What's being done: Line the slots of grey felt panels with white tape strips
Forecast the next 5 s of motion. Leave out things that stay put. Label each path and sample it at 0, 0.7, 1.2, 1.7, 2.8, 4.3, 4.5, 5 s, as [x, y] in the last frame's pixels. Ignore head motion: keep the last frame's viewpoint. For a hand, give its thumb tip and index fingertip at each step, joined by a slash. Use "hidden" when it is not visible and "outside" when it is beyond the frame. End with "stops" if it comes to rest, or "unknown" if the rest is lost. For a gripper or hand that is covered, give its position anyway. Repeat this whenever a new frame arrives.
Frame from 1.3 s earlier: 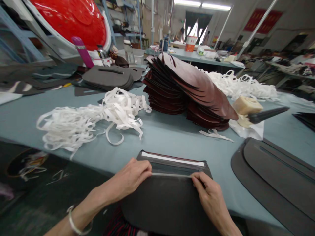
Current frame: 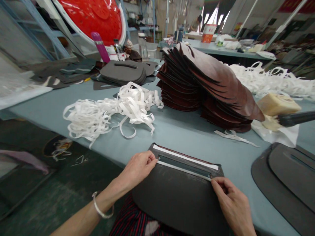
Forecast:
grey felt panel with slot: [178, 193] [178, 193] [178, 193] [178, 193] [173, 180] [168, 176] stops
white tape strip: [184, 170] [195, 170] [197, 171] [193, 169] [174, 159] [157, 158] [158, 160] [160, 165]
left hand: [156, 159]/[154, 164] [157, 171]/[161, 163] [161, 179]/[168, 164] [160, 178]/[168, 165] [155, 148]/[155, 139] [154, 150]/[157, 142] [154, 150]/[158, 142] [156, 152]/[163, 148]
right hand: [213, 180]/[213, 185] [217, 181]/[216, 187] [220, 182]/[220, 189] [217, 183]/[217, 188] [202, 169]/[197, 167] [176, 157]/[176, 160] [166, 147]/[161, 147] [175, 162]/[167, 157]

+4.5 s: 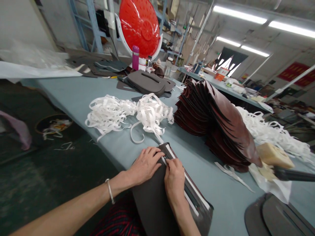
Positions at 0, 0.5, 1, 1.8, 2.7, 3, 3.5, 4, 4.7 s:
grey felt panel with slot: [167, 195] [167, 195] [165, 202] [168, 198] [166, 194] [165, 194] [165, 194] [165, 194] [167, 198]
white tape strip: [174, 177] [176, 182] [176, 182] [188, 189] [180, 180] stops
left hand: [159, 163]/[165, 156] [161, 166]/[168, 164] [163, 169]/[168, 167] [175, 191]/[183, 187] [179, 206]/[193, 210] [179, 206]/[192, 207] [180, 205]/[190, 205] [181, 206]/[189, 199] [180, 202]/[188, 194]
right hand: [171, 164]/[165, 162] [176, 182]/[170, 175] [184, 202]/[178, 190] [202, 216]/[198, 209] [200, 212]/[197, 215] [199, 210]/[198, 214] [193, 203]/[197, 212] [198, 197]/[199, 209] [202, 213]/[200, 213]

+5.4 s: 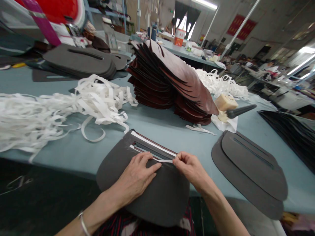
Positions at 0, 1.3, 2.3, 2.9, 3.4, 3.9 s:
grey felt panel with slot: [146, 178] [146, 177] [146, 177] [146, 177] [146, 177] [145, 171]
white tape strip: [154, 157] [155, 158] [152, 158] [152, 158] [152, 158] [160, 160]
left hand: [151, 172]/[160, 165] [153, 172]/[161, 162] [151, 170]/[160, 162] [167, 180]/[171, 168] [144, 166]/[147, 154] [140, 158]/[145, 148]
right hand: [173, 160]/[177, 165] [182, 171]/[181, 169] [169, 168]/[163, 165] [179, 176]/[171, 171] [179, 179]/[172, 178] [147, 157]/[146, 151]

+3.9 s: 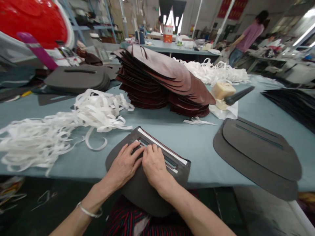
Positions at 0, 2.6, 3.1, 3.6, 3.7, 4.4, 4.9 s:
grey felt panel with slot: [148, 170] [148, 149] stops
white tape strip: [160, 158] [144, 154] stops
white tape strip: hidden hidden hidden hidden [155, 165] [147, 164] [149, 162]
tangled bunch of white tape strips: [35, 141] [42, 140] [36, 128] stops
left hand: [141, 159]/[145, 149] [74, 155]/[79, 151] unknown
right hand: [147, 157]/[146, 151] [93, 162]/[94, 157] unknown

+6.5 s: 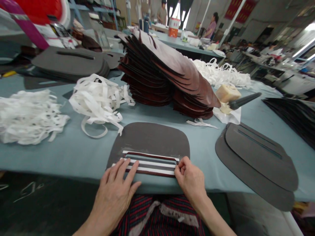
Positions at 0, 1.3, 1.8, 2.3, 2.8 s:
white tape strip: [149, 163] [142, 155] [157, 162] [145, 157] [152, 160]
left hand: [135, 179]/[138, 162] [126, 156]/[129, 151] [127, 155]/[132, 148] [128, 156]/[132, 147] [131, 157]/[134, 150]
right hand: [181, 168]/[179, 170] [150, 151]/[147, 154] [136, 153]/[133, 150] [165, 169]/[159, 163] [179, 173]/[176, 176]

